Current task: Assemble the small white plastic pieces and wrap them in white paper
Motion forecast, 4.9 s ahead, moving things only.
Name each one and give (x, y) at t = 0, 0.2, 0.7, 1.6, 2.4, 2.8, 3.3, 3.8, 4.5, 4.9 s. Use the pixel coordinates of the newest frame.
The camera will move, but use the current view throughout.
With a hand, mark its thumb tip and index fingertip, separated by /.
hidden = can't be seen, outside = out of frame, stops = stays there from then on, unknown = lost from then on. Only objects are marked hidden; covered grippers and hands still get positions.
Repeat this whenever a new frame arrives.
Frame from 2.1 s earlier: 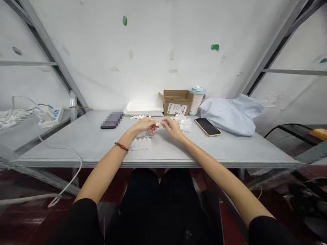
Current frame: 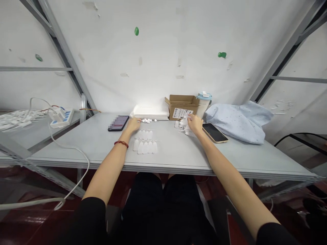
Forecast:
small translucent plastic bottle: (151, 135) (151, 135) (151, 135) (151, 136) (159, 134) (162, 127) (160, 128) (161, 129) stops
small white plastic cap: hidden hidden (144, 120) (151, 120) (155, 121) (157, 122) (158, 124) (158, 125) stops
left hand: (138, 123)/(142, 122) (138, 125)/(142, 123) (146, 122)/(145, 123) (154, 119)/(151, 123) (159, 122)/(153, 125) (160, 126)/(158, 124) (161, 124)/(160, 124) (161, 127)/(160, 125) (162, 126)/(161, 125) (164, 127)/(161, 129)
right hand: (189, 117)/(188, 114) (189, 118)/(188, 115) (171, 121)/(169, 117) (152, 136)/(149, 133) (160, 135)/(159, 135) (164, 132)/(160, 131) (164, 132)/(159, 133) (166, 130)/(162, 131) (164, 126)/(167, 126) (164, 126)/(167, 127)

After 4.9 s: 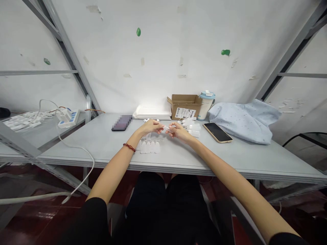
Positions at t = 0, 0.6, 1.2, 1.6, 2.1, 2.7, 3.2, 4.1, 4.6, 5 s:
small translucent plastic bottle: (166, 129) (166, 129) (166, 128) (166, 129) (166, 128) (167, 128) (167, 126) (169, 129) (177, 121) (192, 119)
small white plastic cap: (163, 127) (163, 127) (162, 127) (162, 127) (163, 128) (163, 128) (163, 126) (166, 128) (174, 119) hidden
left hand: (167, 127)/(164, 129) (167, 127)/(163, 130) (167, 125)/(163, 130) (168, 125)/(163, 130) (168, 126)/(163, 131) (168, 127)/(164, 129) (168, 125)/(163, 130) (168, 129)/(165, 133) (151, 119)/(152, 121) (144, 125)/(150, 121)
right hand: (167, 126)/(170, 127) (167, 126)/(171, 126) (166, 127)/(169, 126) (165, 128)/(167, 128) (166, 129)/(166, 129) (168, 127)/(167, 131) (167, 127)/(166, 125) (168, 125)/(170, 131) (176, 120)/(175, 125) (190, 118)/(191, 114)

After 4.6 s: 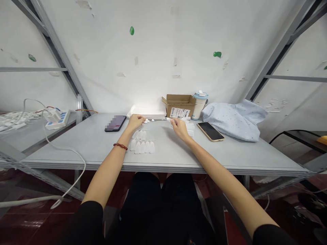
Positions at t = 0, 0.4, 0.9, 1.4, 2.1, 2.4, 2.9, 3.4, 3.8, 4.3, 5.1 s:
small translucent plastic bottle: (172, 120) (186, 118) hidden hidden hidden hidden hidden hidden hidden hidden hidden
small translucent plastic bottle: (152, 147) (152, 147) (152, 147) (152, 147) (160, 131) (157, 131) (159, 131) (159, 128) stops
small white plastic cap: hidden hidden (141, 122) (146, 122) (153, 121) (155, 125) stops
left hand: (145, 119)/(146, 121) (139, 125)/(145, 121) (139, 127)/(144, 124) (147, 125)/(148, 123) (155, 127)/(153, 125) (157, 126)/(156, 124) (157, 127)/(157, 124) (157, 125)/(157, 122) (157, 122)/(158, 122) (157, 125)/(158, 122) (157, 126)/(157, 123)
right hand: (171, 119)/(170, 124) (185, 118)/(185, 114) (180, 118)/(178, 114) (156, 150)/(150, 149) (159, 135)/(158, 135) (161, 136)/(157, 136) (161, 134)/(163, 133) (160, 131)/(166, 128) (160, 129)/(166, 127) (161, 130)/(166, 127) (160, 128)/(162, 127)

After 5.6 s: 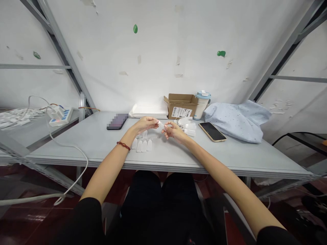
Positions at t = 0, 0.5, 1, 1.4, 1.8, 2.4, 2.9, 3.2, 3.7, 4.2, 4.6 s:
small translucent plastic bottle: (161, 126) (161, 127) (162, 127) (162, 127) (162, 126) (162, 128) (162, 126) (162, 126) (163, 127) (164, 128) (170, 120)
small white plastic cap: (158, 123) (158, 125) (158, 126) (159, 125) (158, 126) (159, 127) (159, 126) (159, 126) (160, 127) (161, 127) (166, 119)
left hand: (159, 121)/(159, 123) (161, 124)/(158, 127) (162, 127)/(159, 128) (161, 125)/(160, 127) (162, 123)/(159, 129) (161, 128)/(160, 129) (162, 124)/(161, 129) (162, 123)/(160, 130) (164, 128)/(160, 131) (164, 129)/(161, 132) (160, 119)/(158, 122)
right hand: (163, 125)/(166, 126) (163, 127)/(166, 124) (163, 126)/(164, 130) (163, 124)/(165, 130) (162, 127)/(163, 126) (164, 127)/(162, 130) (163, 127)/(161, 124) (163, 127)/(161, 124) (165, 125)/(167, 131) (163, 124)/(171, 130) (170, 117)/(172, 126)

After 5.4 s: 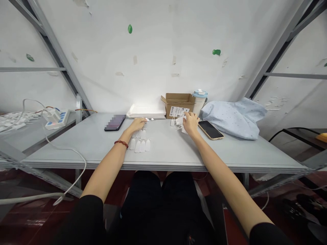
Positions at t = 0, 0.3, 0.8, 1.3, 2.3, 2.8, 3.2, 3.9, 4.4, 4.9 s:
small translucent plastic bottle: (148, 145) (148, 145) (148, 145) (149, 145) (159, 128) (159, 127) (160, 128) stops
small white plastic cap: hidden (146, 122) (147, 120) (152, 119) (156, 124) (156, 123) (157, 125) (158, 126) stops
left hand: (144, 124)/(149, 124) (143, 125)/(148, 125) (146, 124)/(148, 123) (151, 123)/(151, 121) (156, 127)/(157, 124) (157, 125)/(157, 123) (157, 127)/(158, 125) stops
right hand: (185, 119)/(182, 113) (169, 124)/(166, 122) (153, 146)/(147, 143) (151, 144)/(150, 145) (160, 132)/(162, 130) (162, 130)/(164, 129) (163, 130)/(164, 128) (159, 131)/(163, 128) (158, 131)/(163, 128) (158, 127)/(164, 131)

